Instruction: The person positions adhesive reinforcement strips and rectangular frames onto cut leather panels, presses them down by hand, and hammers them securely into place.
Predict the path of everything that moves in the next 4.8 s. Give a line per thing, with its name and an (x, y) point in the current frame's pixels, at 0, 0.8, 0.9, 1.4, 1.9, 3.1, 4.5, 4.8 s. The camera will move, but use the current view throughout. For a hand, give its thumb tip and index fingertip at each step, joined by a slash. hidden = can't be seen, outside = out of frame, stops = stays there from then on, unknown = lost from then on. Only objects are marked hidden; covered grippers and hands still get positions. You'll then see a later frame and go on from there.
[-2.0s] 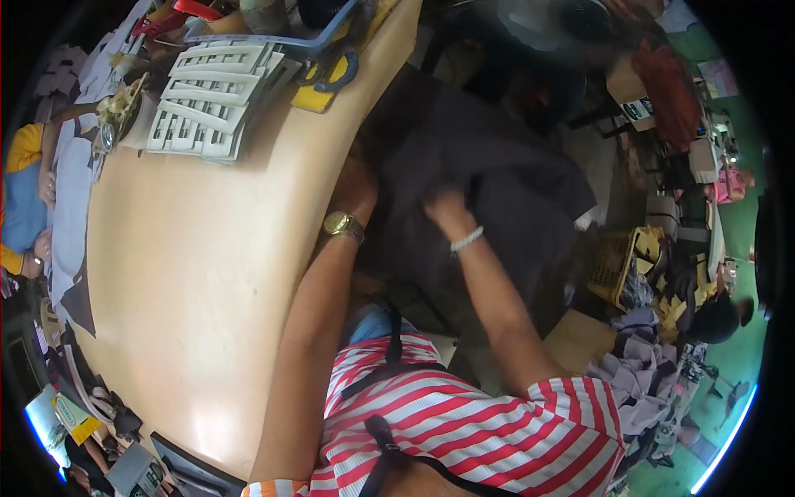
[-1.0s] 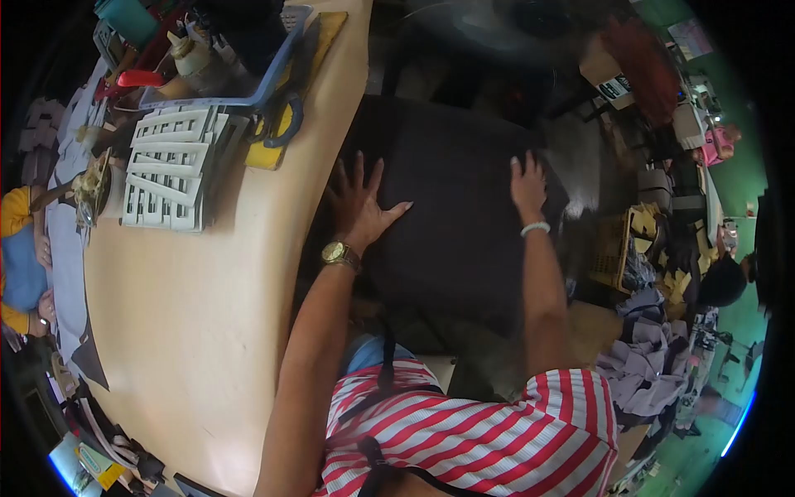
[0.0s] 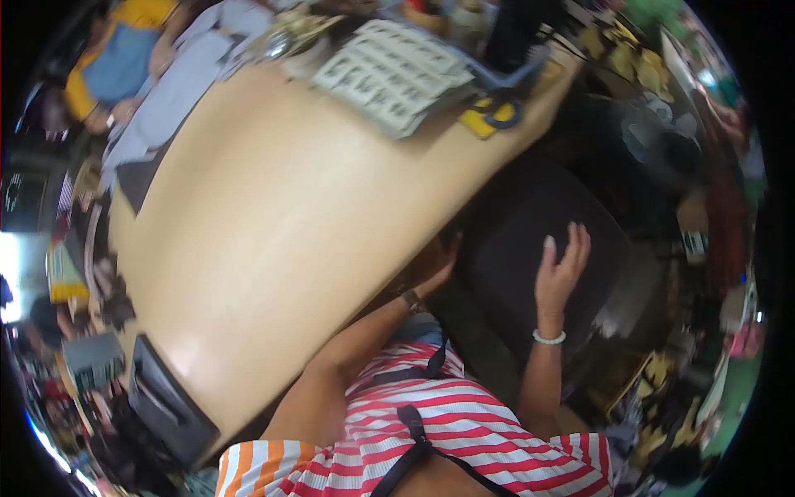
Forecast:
long yellow strip: (509, 99) (509, 99) (509, 99) (509, 99) (509, 99) (518, 96) (296, 258) (313, 244)
left hand: (461, 236)/(431, 215) (192, 471)/(185, 449) (191, 491)/(182, 470) outside (174, 485)/(172, 451) (484, 155)/(475, 131) (260, 334)/(237, 313) (260, 327)/(233, 305)
right hand: (550, 240)/(573, 223) (211, 239)/(200, 197) (222, 321)/(196, 290) (161, 342)/(157, 309) (228, 430)/(198, 406) (488, 103)/(507, 104) (412, 143)/(428, 134) (347, 186)/(361, 172)

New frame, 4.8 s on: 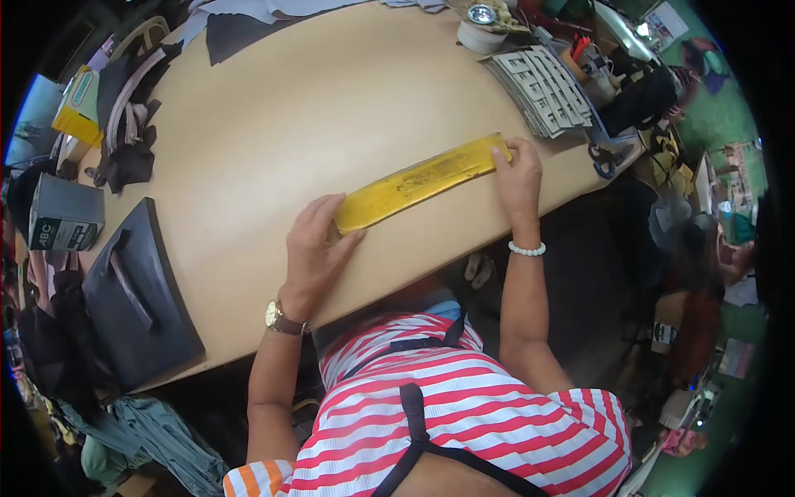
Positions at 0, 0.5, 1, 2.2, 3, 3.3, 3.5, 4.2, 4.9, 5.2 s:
dark brown fabric panel: (578, 298) (578, 298) (578, 298) (575, 285) (586, 276) (587, 276) (593, 276) (526, 212) (420, 209) (384, 295)
long yellow strip: (425, 181) (331, 87) (325, 110) (317, 111) stops
left hand: (359, 232)/(343, 195) (244, 150)/(223, 116) (268, 163)/(241, 136) (538, 225)/(521, 209) (542, 252)/(515, 253) (568, 238)/(556, 242) (578, 268)/(582, 258) (530, 156)/(533, 123) (265, 216)/(270, 198) unknown
right hand: (497, 147)/(509, 144) (430, 53)/(433, 42) (538, 227)/(558, 212) (539, 249)/(557, 242) (579, 260)/(578, 259) (554, 271)/(556, 267) (601, 249)/(608, 215) (546, 189)/(514, 183) (578, 92)/(570, 79) (677, 43)/(677, 27)

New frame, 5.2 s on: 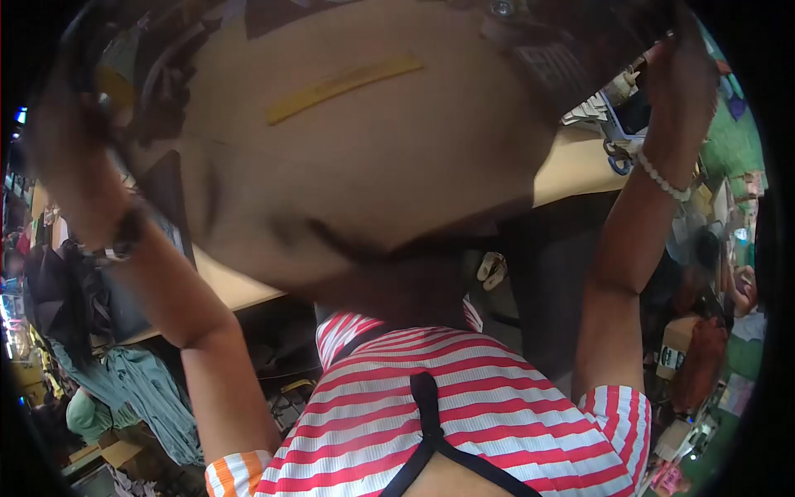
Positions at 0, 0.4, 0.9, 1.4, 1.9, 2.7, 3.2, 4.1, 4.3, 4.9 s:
dark brown fabric panel: (373, 149) (385, 219) (358, 206) (378, 196) (375, 196) (382, 206) stops
long yellow strip: (344, 84) (344, 84) (344, 84) (344, 84) (344, 84) (311, 73) (354, 146) (363, 137) stops

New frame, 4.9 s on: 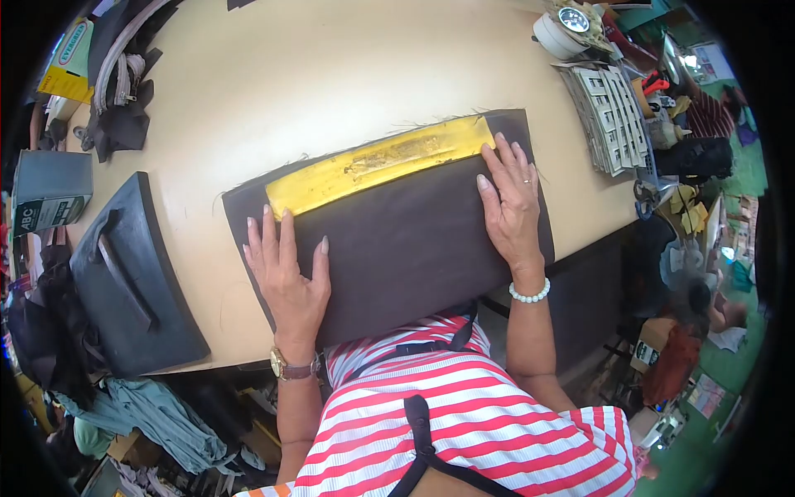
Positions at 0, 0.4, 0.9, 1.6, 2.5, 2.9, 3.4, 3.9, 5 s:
white rectangular frame: hidden hidden hidden hidden hidden hidden (635, 114) (634, 122) (422, 209)
left hand: (318, 247)/(285, 210) (320, 245)/(285, 207) (320, 243)/(282, 203) (322, 243)/(282, 205) (312, 238)/(284, 199) (319, 219)/(308, 182) (318, 217)/(308, 181) (316, 215)/(306, 180) (283, 190)/(288, 162)
right hand: (482, 178)/(485, 147) (483, 178)/(486, 145) (481, 177)/(484, 146) (482, 179)/(485, 147) (474, 170)/(483, 149) (624, 133)/(627, 130) (633, 146)/(635, 150) (627, 152)/(628, 153) (483, 183)/(480, 146)

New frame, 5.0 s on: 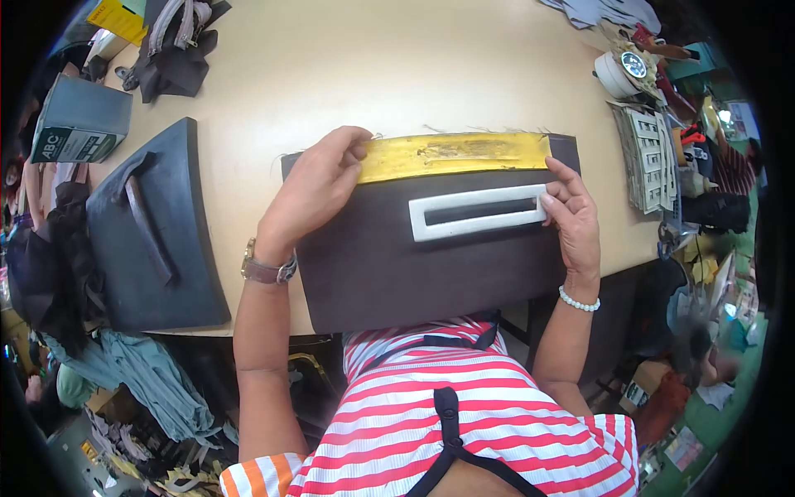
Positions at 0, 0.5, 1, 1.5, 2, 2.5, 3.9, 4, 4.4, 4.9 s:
long yellow strip: (450, 154) (445, 158) (468, 112) (492, 24) (450, 186) (447, 160) (450, 156) (450, 157) (450, 155) (442, 156)
white rectangular frame: (481, 211) (486, 242) stops
left hand: (354, 165)/(365, 138) (370, 241)/(360, 218) (373, 240)/(357, 208) (372, 233)/(357, 209) (355, 244)/(340, 216) (361, 218)/(347, 186) stops
right hand: (543, 197)/(543, 164) (440, 156)/(442, 134) (395, 90)/(380, 56) unknown

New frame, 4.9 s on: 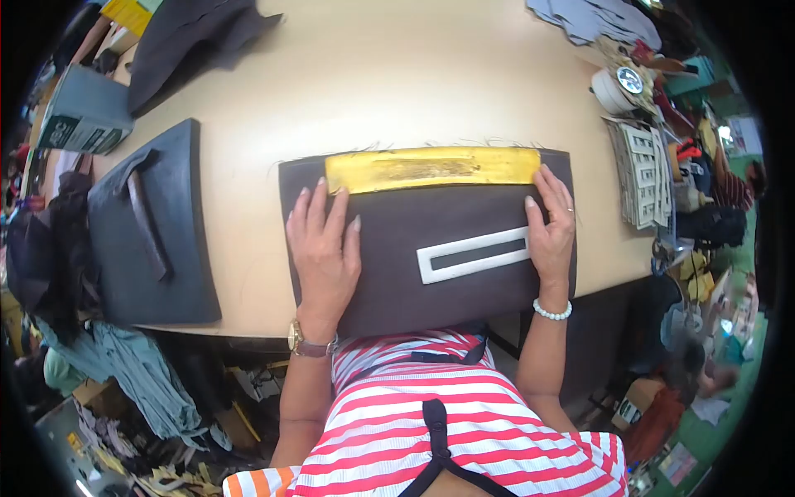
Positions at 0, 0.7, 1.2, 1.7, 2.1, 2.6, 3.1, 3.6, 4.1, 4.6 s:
left hand: (349, 224)/(342, 191) (349, 224)/(342, 187) (356, 213)/(352, 184) (415, 255)/(369, 175) (386, 208)/(361, 171) (358, 211)/(339, 173) (358, 211)/(339, 176) (359, 212)/(339, 176) (411, 255)/(358, 173) (393, 241)/(339, 179)
right hand: (532, 202)/(538, 175) (533, 200)/(537, 174) (532, 195)/(536, 175) (521, 248)/(541, 227) (546, 243)/(546, 227) (540, 202)/(540, 181) (537, 201)/(540, 177) (536, 199)/(541, 176) (527, 245)/(560, 221) (542, 196)/(550, 172)

